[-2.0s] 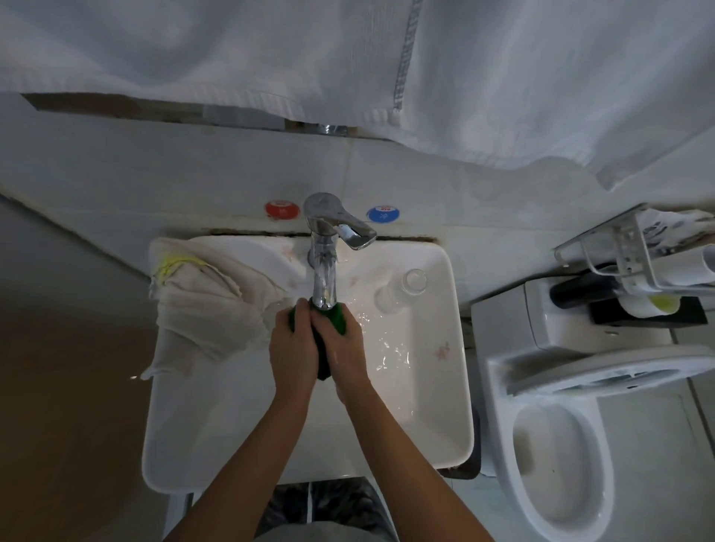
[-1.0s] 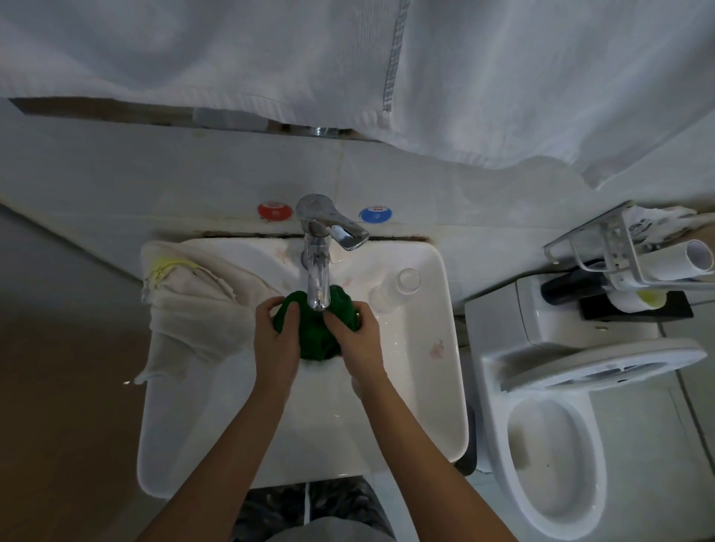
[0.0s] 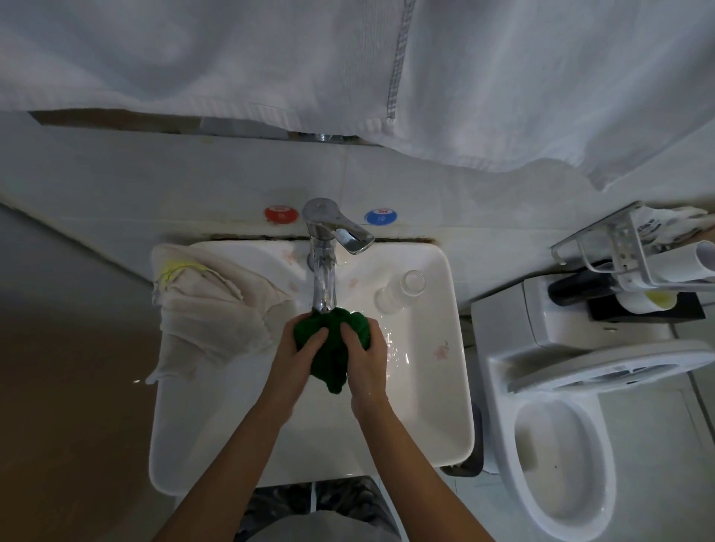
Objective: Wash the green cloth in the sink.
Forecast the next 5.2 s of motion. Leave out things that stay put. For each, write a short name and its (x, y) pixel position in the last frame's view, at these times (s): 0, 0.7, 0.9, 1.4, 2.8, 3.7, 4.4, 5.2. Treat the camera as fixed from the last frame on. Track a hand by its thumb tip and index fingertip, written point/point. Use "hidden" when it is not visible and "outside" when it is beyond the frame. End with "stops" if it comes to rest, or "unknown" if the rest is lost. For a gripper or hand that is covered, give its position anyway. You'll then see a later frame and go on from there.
green cloth: (332, 345) (334, 326) (330, 335) (331, 347) (329, 340) (331, 335) (333, 331) (330, 352)
left hand: (329, 330)/(322, 313) (319, 326)/(325, 339) (320, 325)/(325, 338) (329, 304)/(317, 306) (328, 322)/(327, 307) (317, 321)/(326, 334) (324, 328)/(317, 308) (312, 335)/(315, 331)
right hand: (343, 326)/(343, 322) (327, 324)/(323, 338) (331, 324)/(326, 330) (331, 328)/(327, 321) (330, 312)/(326, 308) (328, 324)/(330, 338) (339, 316)/(336, 310) (338, 330)/(331, 337)

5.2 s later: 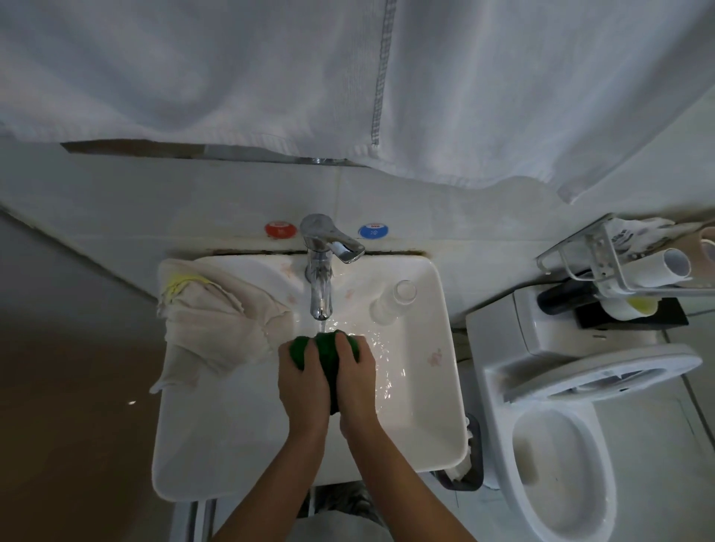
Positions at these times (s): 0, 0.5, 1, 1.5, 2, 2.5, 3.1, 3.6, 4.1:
green cloth: (326, 358) (306, 354) (276, 351) (266, 348) (276, 353) (323, 284) (348, 285) (311, 301) (298, 297)
chrome faucet handle: (332, 237) (332, 237) (332, 237) (332, 237) (332, 237) (318, 233) (325, 240) (317, 266) (317, 266)
left hand: (309, 341)/(312, 338) (299, 343)/(307, 362) (257, 333)/(255, 329) (277, 348)/(263, 325) (263, 344)/(262, 368) (308, 250)/(311, 272) (338, 257)/(335, 267) (297, 261)/(309, 280) (274, 285)/(284, 325)
right hand: (334, 336)/(328, 344) (300, 351)/(306, 366) (274, 340)/(289, 313) (272, 319)/(267, 335) (277, 344)/(285, 362) (332, 238)/(319, 265) (357, 250)/(345, 262) (299, 257)/(296, 286) (298, 289)/(293, 312)

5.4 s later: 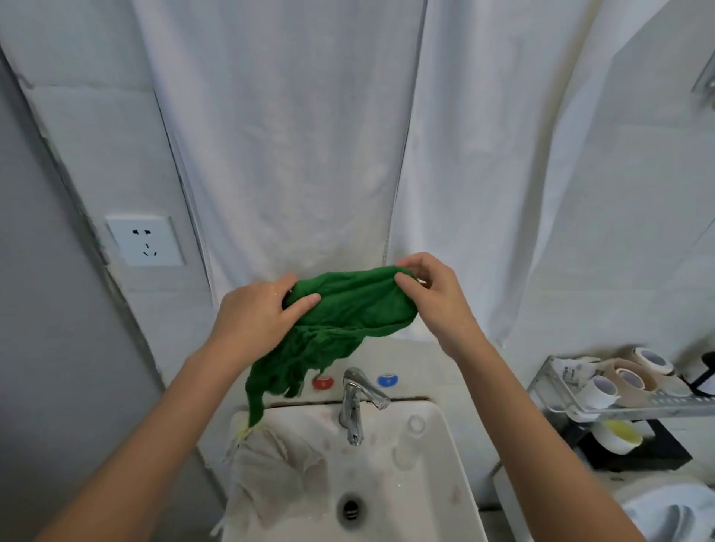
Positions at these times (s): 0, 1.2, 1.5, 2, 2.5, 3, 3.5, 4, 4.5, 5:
green cloth: (337, 314) (355, 374) (390, 336) (357, 349) (341, 316) (341, 333) (352, 344) (348, 361) (349, 364) (373, 357)
left hand: (318, 290)/(295, 299) (364, 310)/(350, 303) (336, 352)/(333, 347) (289, 255)/(295, 260) (270, 233)/(262, 242) (234, 253)/(248, 258) (258, 252)/(264, 261) (344, 261)/(346, 261) (346, 278)/(371, 263) (357, 301)/(370, 282)
right hand: (396, 274)/(391, 271) (393, 261)/(374, 248) (415, 240)/(409, 237) (429, 246)/(429, 263) (420, 249)/(470, 253) (458, 255)/(451, 271) (430, 254)/(439, 275) (362, 265)/(350, 272) (342, 280)/(357, 284) (396, 264)/(383, 272)

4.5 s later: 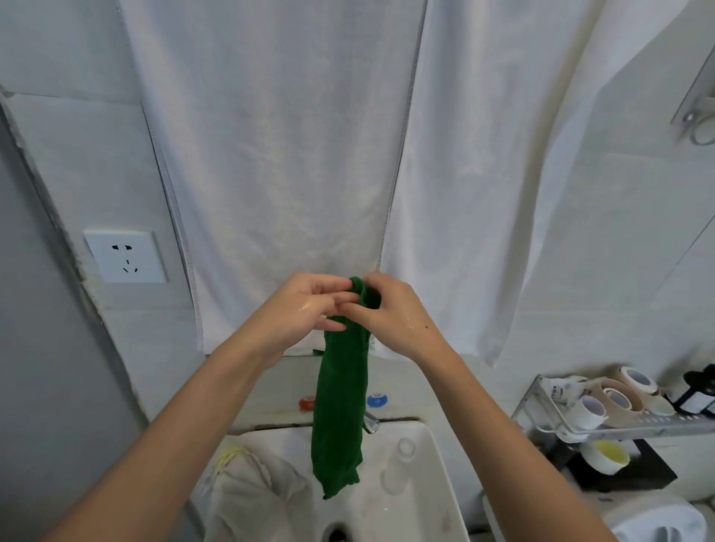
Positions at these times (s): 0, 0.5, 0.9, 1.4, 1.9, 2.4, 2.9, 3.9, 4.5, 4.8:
green cloth: (341, 391) (365, 383) (374, 378) (379, 368) (365, 384) (371, 382) (388, 357) (354, 346) (345, 366) (354, 365)
left hand: (338, 301)/(364, 286) (349, 323)/(362, 304) (334, 338)/(335, 338) (310, 294)/(327, 297) (366, 280)/(370, 257) (357, 342)/(362, 321) (345, 444)/(355, 435) (249, 277)/(261, 273) (298, 284)/(302, 281) (338, 311)/(350, 301)
right hand: (334, 302)/(349, 306) (389, 286)/(376, 296) (411, 285)/(398, 295) (424, 287)/(407, 296) (341, 305)/(358, 311) (348, 286)/(390, 300) (391, 252)/(427, 272) (454, 264)/(472, 294) (406, 275)/(406, 297) (359, 307)/(365, 332)

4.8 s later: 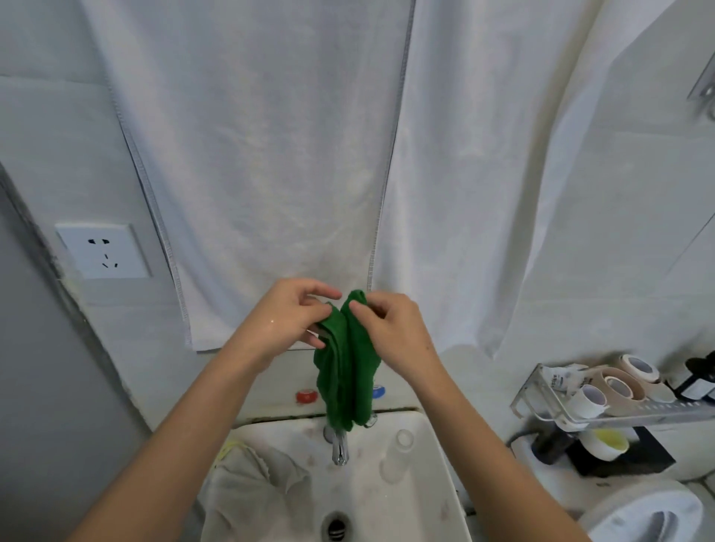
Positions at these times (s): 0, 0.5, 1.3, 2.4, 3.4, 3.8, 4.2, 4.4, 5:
green cloth: (346, 363) (347, 375) (379, 352) (349, 371) (407, 393) (378, 393) (386, 394) (385, 385) (358, 371)
left hand: (329, 307)/(342, 296) (328, 317)/(350, 283) (348, 376)/(352, 362) (291, 295)/(297, 286) (317, 377)/(325, 370) (349, 397)/(357, 387) (357, 412)/(362, 398) (336, 413)/(337, 376) (291, 363)/(312, 348)
right hand: (352, 302)/(358, 328) (339, 325)/(340, 305) (393, 281)/(385, 296) (402, 311)/(398, 306) (395, 330)/(368, 326) (382, 335)/(354, 330) (393, 331)/(367, 327) (408, 332)/(384, 325) (404, 359)/(399, 354)

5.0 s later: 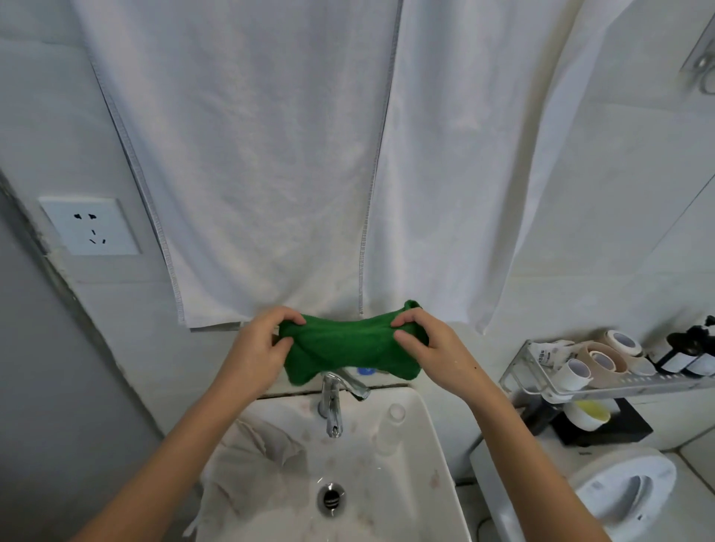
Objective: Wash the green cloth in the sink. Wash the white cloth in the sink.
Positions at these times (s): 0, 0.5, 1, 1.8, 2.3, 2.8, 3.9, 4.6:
green cloth: (351, 344) (342, 352) (334, 361) (446, 458) (466, 495) (458, 492) (429, 406) (422, 415)
left hand: (285, 337)/(305, 322) (284, 331)/(305, 317) (280, 344)/(289, 324) (400, 436)/(402, 431) (422, 501)/(419, 485) (451, 517)/(435, 489) (431, 427)/(410, 405) (323, 487)/(330, 473)
right hand: (396, 332)/(391, 327) (400, 338)/(388, 311) (379, 343)/(381, 334) (506, 427)/(500, 431) (496, 467)/(492, 475) (464, 493)/(464, 479) (433, 420)/(432, 405) (419, 480)/(410, 475)

